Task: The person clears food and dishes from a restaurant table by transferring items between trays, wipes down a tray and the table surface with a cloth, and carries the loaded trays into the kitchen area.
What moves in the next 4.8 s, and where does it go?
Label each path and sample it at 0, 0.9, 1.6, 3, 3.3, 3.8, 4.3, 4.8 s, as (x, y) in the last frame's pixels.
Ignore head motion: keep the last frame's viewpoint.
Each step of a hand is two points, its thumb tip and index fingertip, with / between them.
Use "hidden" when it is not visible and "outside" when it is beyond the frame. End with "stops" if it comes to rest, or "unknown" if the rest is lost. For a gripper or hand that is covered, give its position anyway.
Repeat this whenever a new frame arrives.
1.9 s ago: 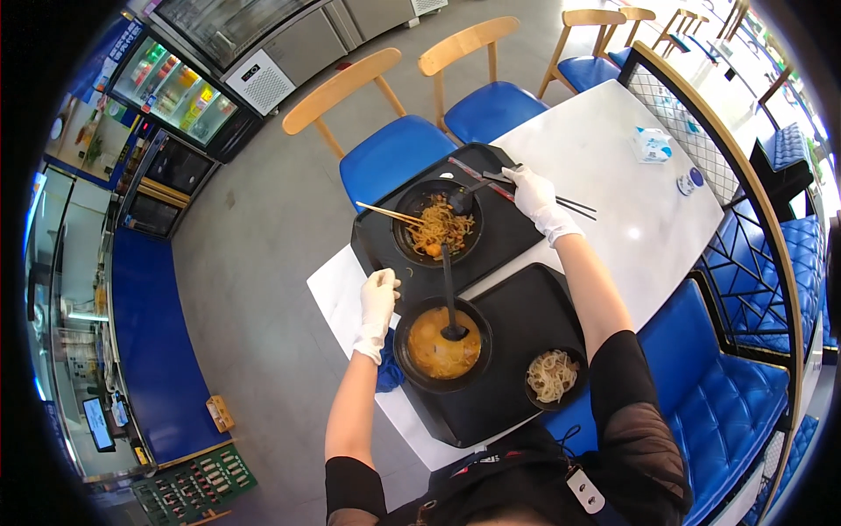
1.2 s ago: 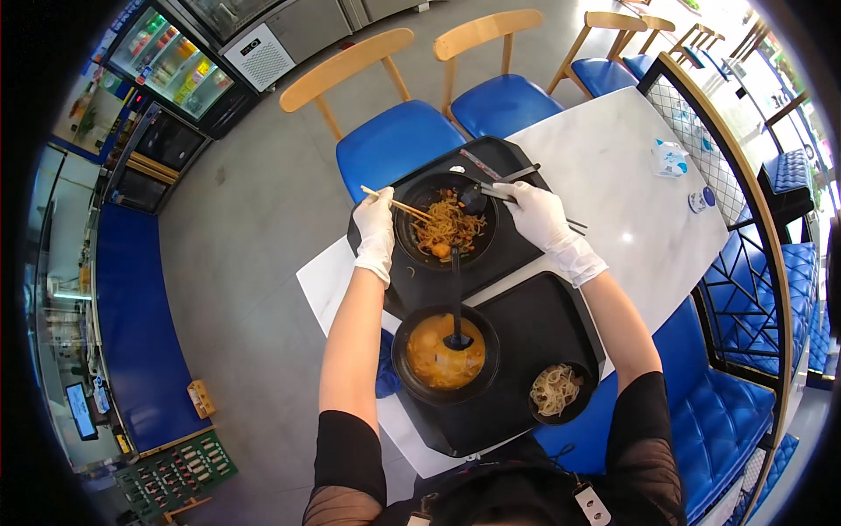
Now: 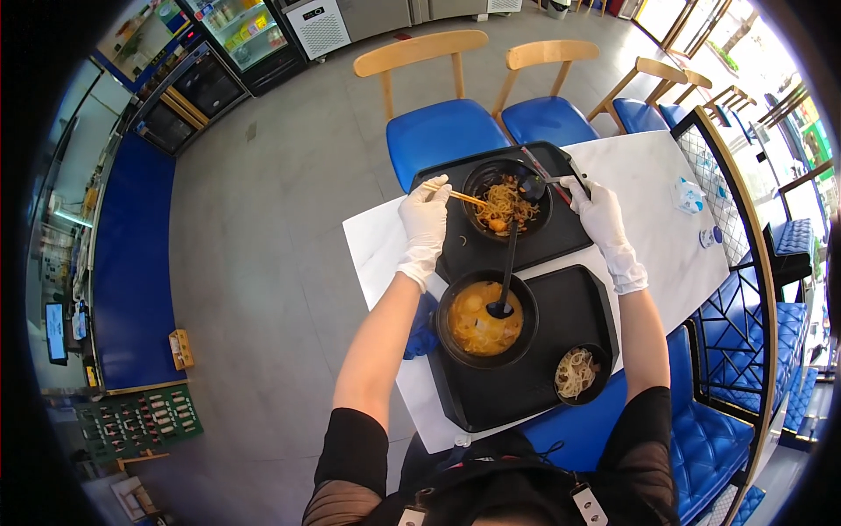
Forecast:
wooden chopsticks: (459, 196) (306, 326) hidden hidden hidden hidden hidden hidden
black chopsticks: (578, 178) (684, 262) (685, 323) (602, 208) (603, 209) (572, 228) (577, 236) (600, 250)
black ladle: (540, 185) (555, 191) (555, 191) (530, 183) (531, 192) (497, 277) (508, 280) (508, 262)
black ladle: (506, 279) (506, 279) (506, 279) (506, 279) (506, 279) (506, 279) (510, 283) (523, 250)
large black bowl of noodles: (506, 201) (506, 201) (506, 201) (500, 197) (504, 200) (525, 209) stops
large black soup bowl: (486, 320) (486, 320) (486, 320) (486, 320) (486, 320) (486, 320) (485, 309) (482, 278)
left hand: (448, 185)/(445, 178) (293, 323)/(297, 322) (403, 330)/(398, 324) (460, 215)/(463, 219) (457, 218)/(462, 222) (423, 302)/(423, 307) (438, 331)/(446, 320) (428, 305)/(435, 298)
right hand: (568, 181)/(572, 190) (686, 231)/(674, 225) (700, 287)/(695, 274) (567, 181)/(559, 164) (570, 197)/(564, 190) (524, 249)/(520, 239) (537, 254)/(527, 245) (564, 263)/(562, 257)

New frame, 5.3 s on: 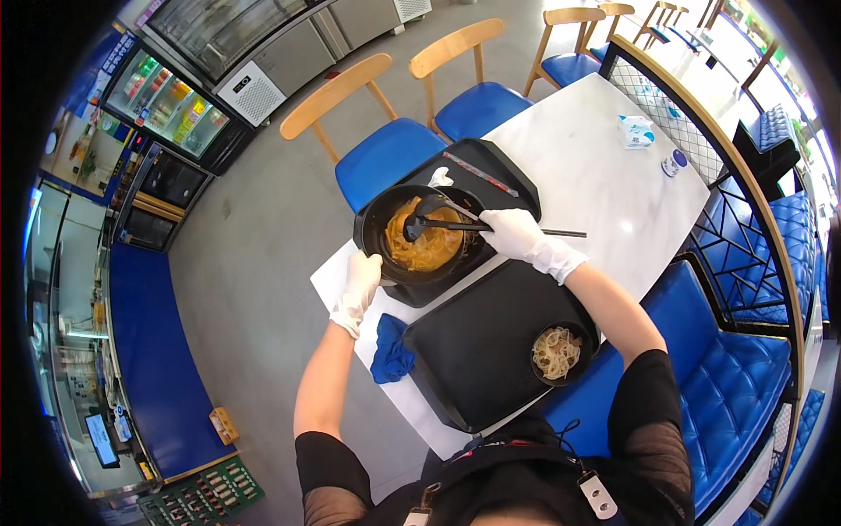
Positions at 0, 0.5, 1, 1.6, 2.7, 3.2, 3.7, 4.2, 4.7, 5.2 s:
black chopsticks: (519, 230) (519, 228) (530, 235) (537, 229) (504, 211) (540, 227) (612, 248) (693, 284) (660, 242) (549, 161)
black ladle: (440, 225) (435, 210) (444, 209) (452, 205) (439, 250) stops
black ladle: (447, 206) (453, 195) (468, 194) (479, 191) (462, 246) stops
large black bowl of noodles: (463, 208) (463, 208) (463, 208) (463, 208) (453, 220) (479, 191) (494, 185) stops
large black soup bowl: (414, 234) (429, 214) (434, 188) (438, 180) (375, 246) (406, 250) (438, 238) stops
small black bowl: (560, 354) (560, 354) (560, 354) (560, 354) (560, 354) (560, 354) (560, 354) (564, 341) (531, 250) (481, 161)
left hand: (377, 259)/(384, 251) (384, 224)/(382, 226) (394, 204)/(380, 178) (392, 202)/(383, 174) (352, 286)/(356, 282) (378, 287)/(385, 284) (392, 282)/(399, 288) (545, 335)/(537, 323) (489, 230)/(505, 236) (454, 149)/(442, 151)
right hand: (483, 233)/(489, 225) (472, 223)/(478, 218) (485, 226)/(490, 219) (500, 224)/(502, 217) (489, 220)/(497, 232) (516, 195)/(522, 210) (603, 254)/(606, 267) (711, 280)/(690, 279) (665, 250)/(651, 244) (526, 158)/(521, 155)

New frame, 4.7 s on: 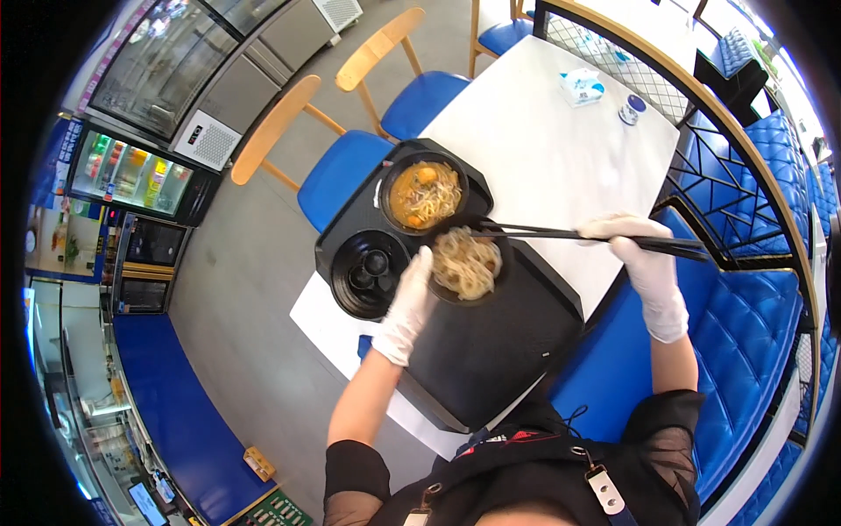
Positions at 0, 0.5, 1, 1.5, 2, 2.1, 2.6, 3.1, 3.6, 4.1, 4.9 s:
black chopsticks: (594, 237) (459, 166) (473, 174) (490, 174) (481, 208) (451, 230) (381, 293) (414, 273) (411, 259) (436, 228) (436, 228)
small black bowl: (467, 263) (395, 184) (397, 163) (402, 162) (365, 264) (366, 271) stops
blue cleaning cloth: (365, 347) (365, 347) (365, 347) (365, 347) (365, 347) (365, 347) (365, 347) (365, 347) (365, 347) (381, 364) (496, 323)
left hand: (427, 247)/(449, 246) (372, 176)/(367, 177) (404, 176)/(369, 158) (401, 202)/(376, 145) (336, 261)/(350, 267) (341, 270)/(354, 278) (329, 305)/(337, 312) (348, 300)/(355, 307) (339, 340)/(348, 339) (378, 374)/(362, 365) (423, 396)/(420, 391)
right hand: (609, 238)/(593, 232) (436, 169)/(430, 167) (452, 176)/(450, 175) (472, 171)/(468, 168) (467, 198)/(457, 205) (432, 225)/(427, 228) (387, 307)/(376, 293) (429, 287)/(413, 278) (420, 270)/(407, 267) (458, 304)/(435, 295) (507, 312)/(502, 295)

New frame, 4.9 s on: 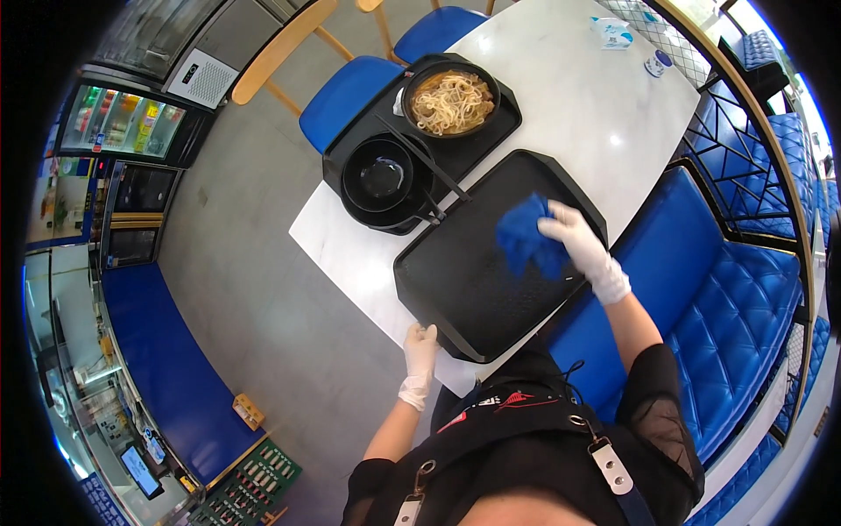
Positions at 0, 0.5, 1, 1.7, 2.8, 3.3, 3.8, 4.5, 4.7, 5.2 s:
black serving tray: (497, 256) (499, 276) (529, 254) (520, 246) (507, 241) (514, 246) (518, 244) (512, 254) stops
blue cleaning cloth: (530, 237) (506, 207) (442, 273) (506, 196) (475, 282) stops
left hand: (430, 328)/(427, 323) (442, 345)/(430, 337) (472, 323)/(462, 321) (465, 313)/(457, 318) (449, 306)/(443, 310) (456, 314)/(451, 318) (458, 313)/(452, 317) (456, 322)/(447, 326) (456, 324)/(447, 327) (456, 318)/(450, 319)
right hand: (539, 228)/(533, 209) (505, 218)/(507, 189) (455, 290)/(437, 274) (511, 221)/(504, 209) (587, 244)/(587, 240) (579, 264)/(577, 260) (574, 265)/(573, 262) (503, 84)/(503, 79) (504, 83)/(504, 78) (520, 93)/(519, 84)

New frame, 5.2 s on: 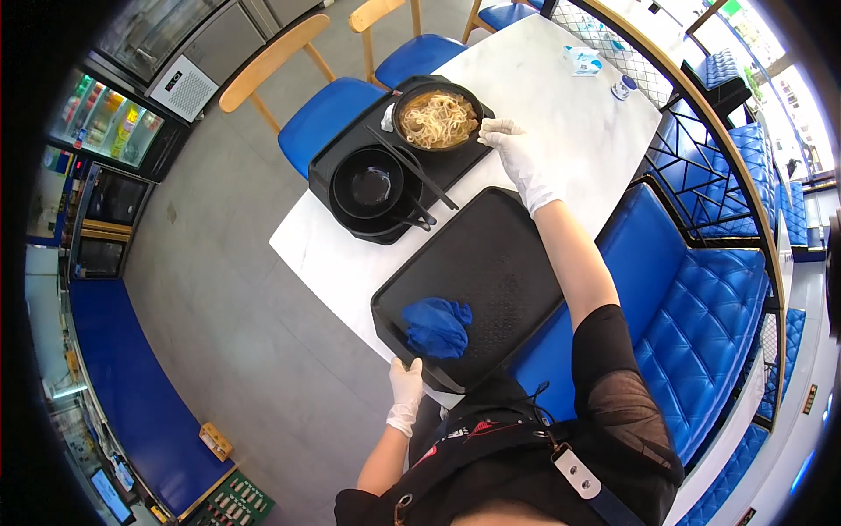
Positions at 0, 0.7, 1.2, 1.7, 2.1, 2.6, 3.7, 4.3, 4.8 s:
black serving tray: (473, 289) (472, 295) (468, 286) (456, 321) (438, 366) (366, 388) (292, 457) (289, 452) (337, 433)
blue cleaning cloth: (436, 326) (436, 326) (483, 239) (483, 291) (487, 261) (490, 362) (376, 457) (338, 507) (262, 367)
left hand: (419, 358)/(413, 359) (419, 361)/(414, 365) (413, 340)/(409, 343) (406, 381)/(399, 381) (383, 442)/(378, 435) (340, 479)/(332, 468) (327, 524)/(317, 514) (324, 511)/(317, 500) (361, 487)/(357, 481)
right hand: (486, 131)/(485, 123) (484, 208)/(476, 204) (493, 259)/(490, 248) (501, 298)/(487, 285) (513, 279)/(488, 267) (510, 364)/(489, 355) (397, 460)/(380, 458) (366, 501)/(345, 503) (268, 377)/(243, 361)

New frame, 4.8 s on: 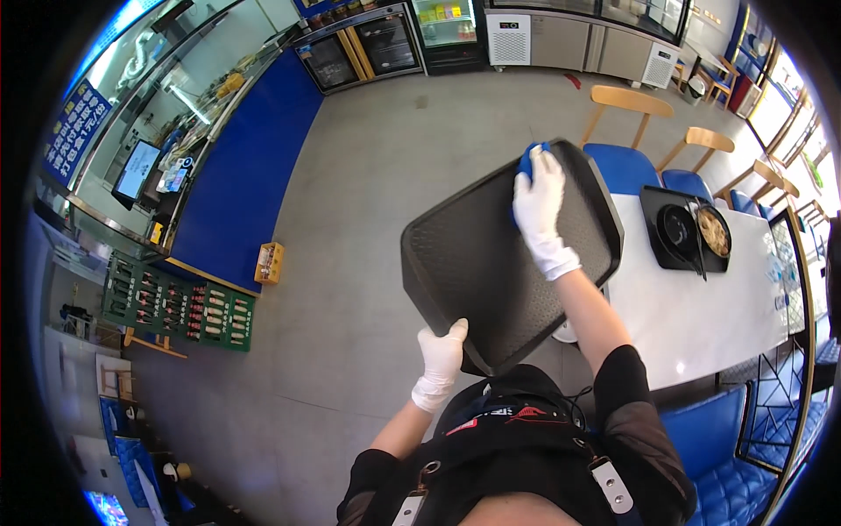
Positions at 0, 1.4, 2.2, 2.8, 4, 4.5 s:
black serving tray: (507, 256) (431, 148) (377, 112) (374, 92) (349, 65) (333, 60)
blue cleaning cloth: (530, 166) (466, 192) (376, 139) (381, 65) (353, 66) (328, 37)
left hand: (458, 319)/(456, 315) (365, 172)/(373, 183) (322, 140)/(336, 151) (341, 98)/(349, 108) (313, 71)/(325, 78) (298, 66)/(305, 71)
right hand: (519, 177)/(529, 149) (458, 206)/(450, 199) (373, 161)/(363, 152) (373, 63)/(369, 64) (350, 75)/(348, 67) (331, 38)/(330, 33)

